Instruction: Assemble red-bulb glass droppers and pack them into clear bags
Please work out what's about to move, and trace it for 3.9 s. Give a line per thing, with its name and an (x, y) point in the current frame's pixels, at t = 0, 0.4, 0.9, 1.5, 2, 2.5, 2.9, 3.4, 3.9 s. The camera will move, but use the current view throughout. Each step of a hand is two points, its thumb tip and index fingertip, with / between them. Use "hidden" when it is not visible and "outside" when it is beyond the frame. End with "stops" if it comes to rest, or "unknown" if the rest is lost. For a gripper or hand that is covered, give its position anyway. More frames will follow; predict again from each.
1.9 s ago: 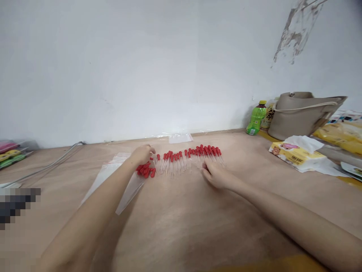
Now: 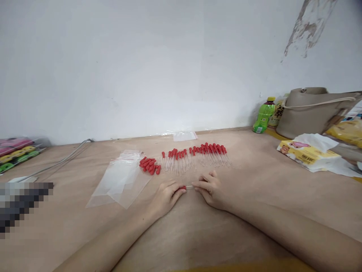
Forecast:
red rubber bulb: (183, 187) (179, 186) (179, 188) (194, 153) hidden hidden hidden hidden hidden
clear glass dropper tube: (191, 187) (192, 185) (192, 187) (201, 157) hidden hidden hidden hidden hidden
red rubber bulb: (158, 170) (158, 170) (158, 170) (158, 170) (158, 170) (158, 170) (158, 169) (172, 177) (178, 181)
left hand: (185, 190)/(187, 189) (184, 188)/(185, 187) (184, 190)/(186, 189) (181, 185)/(181, 175) (181, 186)/(183, 183) (180, 186)/(182, 184) (159, 171)/(156, 172) (168, 180)/(167, 180) (179, 182)/(181, 183)
right hand: (198, 187)/(192, 186) (199, 184)/(198, 187) (194, 186)/(196, 191) (202, 158)/(205, 166) (200, 152)/(203, 156) (193, 157)/(195, 156) (197, 158)/(200, 161) (204, 185)/(205, 181) (201, 179)/(202, 182)

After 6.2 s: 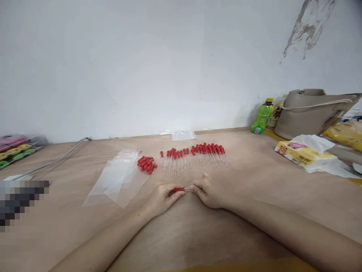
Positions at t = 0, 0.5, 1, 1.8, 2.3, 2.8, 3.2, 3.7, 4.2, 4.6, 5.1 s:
red rubber bulb: (178, 190) (189, 155) hidden hidden hidden hidden hidden hidden hidden hidden hidden
clear glass dropper tube: (189, 189) (198, 162) hidden hidden hidden hidden hidden hidden hidden hidden hidden
red rubber bulb: hidden hidden hidden hidden hidden hidden hidden (173, 178) (179, 181) (180, 181) (182, 190)
clear glass dropper tube: hidden hidden hidden hidden hidden hidden hidden (197, 171) (193, 180) (192, 181) (192, 188)
left hand: (183, 192)/(185, 191) (179, 187)/(182, 183) (179, 188)/(183, 189) (179, 188)/(183, 188) (179, 188)/(183, 189) (164, 173)/(164, 171) (149, 163)/(149, 161) (168, 179)/(170, 178) (180, 182)/(182, 183) (181, 184)/(182, 183) (183, 191)/(186, 193)
right hand: (192, 187)/(195, 196) (201, 164)/(203, 170) (195, 152)/(198, 154) (203, 156)/(204, 155) (196, 152)/(197, 153) (189, 157)/(191, 156) (194, 157)/(195, 159) (205, 175)/(200, 175) (200, 182)/(196, 182) (200, 184)/(195, 184) (199, 186)/(193, 188)

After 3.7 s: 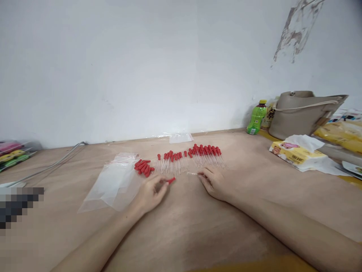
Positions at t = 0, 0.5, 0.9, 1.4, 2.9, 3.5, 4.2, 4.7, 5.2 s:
red rubber bulb: (171, 181) (176, 184) (177, 184) (179, 193) (192, 155) hidden hidden hidden hidden
clear glass dropper tube: (195, 174) (190, 182) (190, 183) (189, 190) (198, 160) hidden hidden hidden hidden
left hand: (165, 183)/(168, 181) (178, 185)/(180, 185) (179, 187)/(180, 185) (181, 194)/(184, 196) (178, 190)/(179, 183) (179, 190)/(183, 189) (179, 191)/(183, 189) (151, 153)/(150, 153) (159, 149)/(158, 147)
right hand: (202, 177)/(197, 177) (197, 185)/(193, 185) (197, 186)/(192, 186) (196, 188)/(191, 190) (198, 162)/(199, 167) (193, 155)/(196, 158) (184, 157)/(186, 158) (203, 176)/(199, 174) (203, 178)/(200, 178)

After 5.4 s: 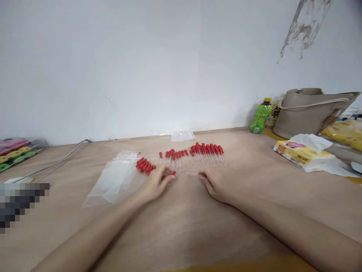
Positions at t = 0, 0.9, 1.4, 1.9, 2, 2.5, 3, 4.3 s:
red rubber bulb: (173, 173) (178, 187) (180, 188) (177, 187) (176, 188) (176, 191) (194, 150) hidden
clear glass dropper tube: (193, 174) (188, 185) (189, 186) (189, 186) (189, 186) (187, 190) (200, 155) hidden
left hand: (171, 171)/(172, 168) (179, 189)/(182, 190) (181, 189)/(185, 190) (181, 190)/(183, 189) (181, 191)/(183, 189) (182, 193)/(183, 192) (179, 189)/(181, 186) (159, 171)/(156, 171)
right hand: (203, 178)/(199, 178) (194, 185)/(191, 189) (197, 184)/(194, 187) (195, 185)/(194, 188) (194, 186)/(194, 190) (189, 187)/(192, 196) (199, 159)/(201, 166) (195, 163)/(195, 164)

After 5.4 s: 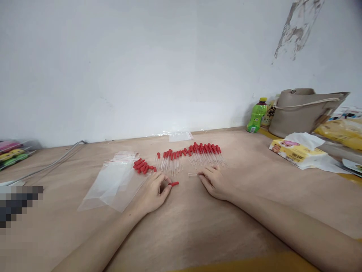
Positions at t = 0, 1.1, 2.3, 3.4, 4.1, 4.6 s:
red rubber bulb: (175, 184) (179, 187) (177, 187) (180, 154) hidden hidden
clear glass dropper tube: (195, 175) (188, 184) (189, 186) hidden hidden hidden
left hand: (170, 186)/(172, 184) (181, 189)/(183, 190) (180, 190)/(182, 186) (176, 187)/(179, 186) (175, 187)/(178, 186) (162, 174)/(159, 175)
right hand: (202, 176)/(198, 177) (195, 184)/(188, 185) (191, 186)/(193, 190) (179, 157)/(184, 158) (183, 158)/(184, 159) (185, 157)/(187, 159)

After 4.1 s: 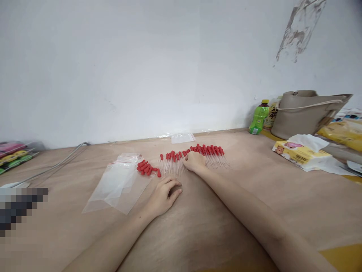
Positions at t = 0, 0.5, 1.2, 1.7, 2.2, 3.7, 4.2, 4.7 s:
red rubber bulb: (159, 173) (160, 175) (177, 186) (180, 183) (182, 186) (180, 189) (180, 193) (189, 177)
clear glass dropper tube: hidden hidden (197, 177) (192, 183) (192, 185) (192, 186) (191, 191) (199, 181)
left hand: (179, 189)/(182, 188) (165, 176)/(163, 177) (173, 185)/(177, 182) (182, 184)/(183, 185) (183, 188)/(184, 189) (185, 191)/(187, 188) (187, 194)/(189, 194) (185, 193)/(184, 178)
right hand: (186, 160)/(187, 161) (188, 159)/(190, 160) (203, 180)/(199, 180) (199, 185)/(196, 185) (197, 188)/(195, 189) (197, 185)/(197, 188) (195, 189)/(197, 195) (201, 180)/(206, 188)

